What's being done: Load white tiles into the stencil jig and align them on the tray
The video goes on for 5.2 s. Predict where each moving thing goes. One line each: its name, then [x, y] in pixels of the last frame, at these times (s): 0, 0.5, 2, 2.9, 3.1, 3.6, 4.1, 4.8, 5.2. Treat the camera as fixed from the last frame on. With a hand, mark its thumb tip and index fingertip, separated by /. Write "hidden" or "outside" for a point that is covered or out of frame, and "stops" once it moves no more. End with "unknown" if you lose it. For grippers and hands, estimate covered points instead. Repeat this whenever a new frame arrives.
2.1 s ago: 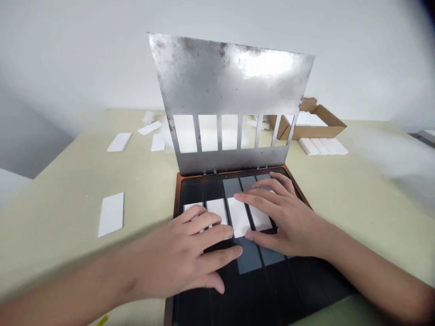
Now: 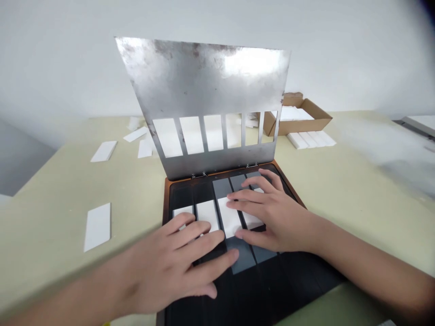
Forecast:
translucent wrapping film strip: [231, 223] [230, 218] [227, 211] [228, 212] [229, 211] [228, 206] [228, 209] [228, 210] [228, 213]
left hand: [220, 286]/[233, 255] [219, 290]/[232, 248] [220, 265]/[233, 234] [224, 258]/[234, 233] [231, 253]/[236, 233] [218, 239]/[230, 230] [220, 240]/[230, 219] [232, 257]/[238, 231] [230, 257]/[237, 230]
right hand: [237, 233]/[227, 207] [238, 245]/[227, 208] [233, 235]/[228, 207] [237, 216]/[228, 209] [242, 213]/[231, 214] [228, 233]/[232, 214] [228, 227]/[233, 214] [230, 209]/[234, 213] [234, 197]/[222, 192]

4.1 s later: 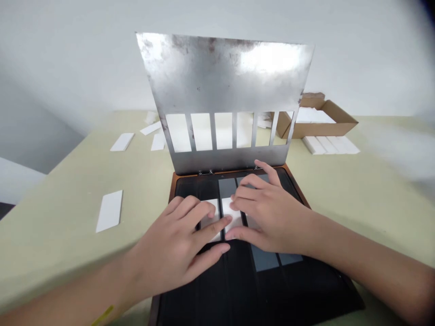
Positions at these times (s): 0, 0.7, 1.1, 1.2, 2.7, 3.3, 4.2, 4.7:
translucent wrapping film strip: [230, 210] [231, 211] [231, 214] [231, 214] [231, 219] [228, 219] [236, 213] [236, 213]
left hand: [220, 240]/[232, 220] [230, 260]/[239, 233] [229, 260]/[238, 232] [228, 260]/[237, 233] [223, 255]/[234, 232] [225, 258]/[237, 232] [230, 261]/[237, 237] [246, 242]/[251, 229]
right hand: [229, 228]/[236, 215] [233, 210]/[237, 214] [238, 199]/[226, 191] [242, 196]/[226, 185] [242, 213]/[234, 216] [236, 222]/[238, 225] [269, 220]/[257, 215] [276, 201]/[260, 195]

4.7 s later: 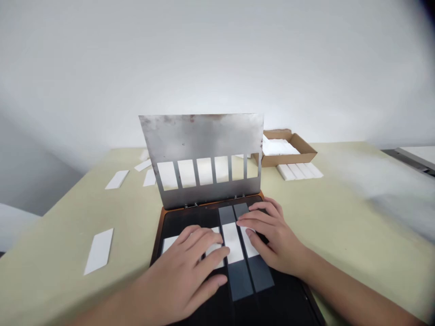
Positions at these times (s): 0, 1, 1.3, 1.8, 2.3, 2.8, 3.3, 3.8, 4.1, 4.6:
left hand: [222, 273]/[228, 259] [226, 273]/[233, 256] [229, 303]/[241, 284] [228, 282]/[236, 258] [225, 281]/[236, 262] [231, 285]/[241, 266] [227, 276]/[235, 256] [233, 294]/[246, 271] [231, 280]/[243, 258] [226, 272]/[233, 248]
right hand: [250, 231]/[237, 226] [240, 283]/[228, 235] [238, 262]/[228, 233] [240, 245]/[226, 228] [239, 252]/[227, 228] [241, 247]/[228, 231] [240, 253]/[226, 231] [238, 245]/[227, 231] [244, 242]/[228, 234] [238, 259]/[226, 231]

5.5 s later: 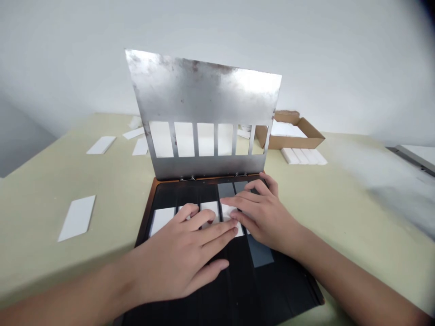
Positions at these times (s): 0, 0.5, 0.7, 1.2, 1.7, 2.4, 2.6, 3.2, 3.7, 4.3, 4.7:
left hand: [229, 260]/[240, 231] [230, 261]/[239, 234] [228, 263]/[237, 234] [225, 261]/[236, 234] [226, 259]/[237, 231] [225, 258]/[239, 230] [224, 258]/[237, 231] [227, 259]/[240, 233] [236, 242]/[249, 231] [247, 251]/[252, 232] [245, 262]/[254, 243]
right hand: [236, 210]/[223, 204] [234, 210]/[227, 192] [232, 211]/[229, 203] [238, 211]/[232, 215] [239, 213]/[231, 215] [240, 213]/[231, 216] [241, 213]/[232, 216] [255, 206]/[257, 219] [271, 200]/[264, 190] [268, 222]/[258, 201] [261, 239]/[252, 194]

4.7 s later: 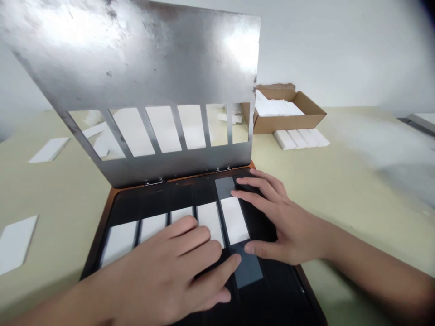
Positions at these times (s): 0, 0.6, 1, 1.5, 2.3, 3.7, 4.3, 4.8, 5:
left hand: [224, 286]/[236, 260] [226, 288]/[239, 265] [228, 290]/[237, 263] [229, 292]/[236, 263] [230, 293]/[235, 263] [228, 296]/[237, 262] stops
right hand: [246, 251]/[234, 195] [257, 230]/[239, 207] [245, 242]/[233, 193] [243, 245]/[234, 198] [243, 245]/[234, 198] [253, 233]/[239, 196] [247, 242]/[230, 204] stops

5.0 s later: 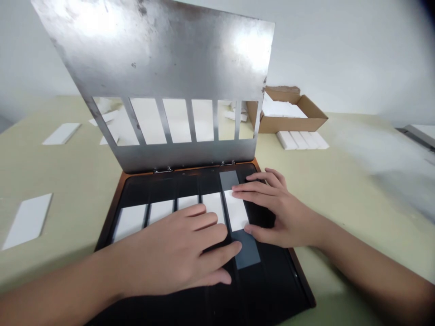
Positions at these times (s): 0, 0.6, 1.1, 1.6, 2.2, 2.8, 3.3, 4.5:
left hand: [230, 275]/[236, 247] [229, 277]/[236, 248] [229, 276]/[235, 248] [229, 276]/[235, 248] [229, 278]/[235, 248] [229, 278]/[235, 248] [231, 275]/[235, 244] [232, 278]/[243, 238]
right hand: [246, 230]/[233, 198] [246, 229]/[233, 198] [247, 230]/[233, 199] [246, 230]/[234, 199] [246, 229]/[233, 199] [246, 228]/[233, 199] [247, 231]/[232, 199] [244, 215]/[231, 198]

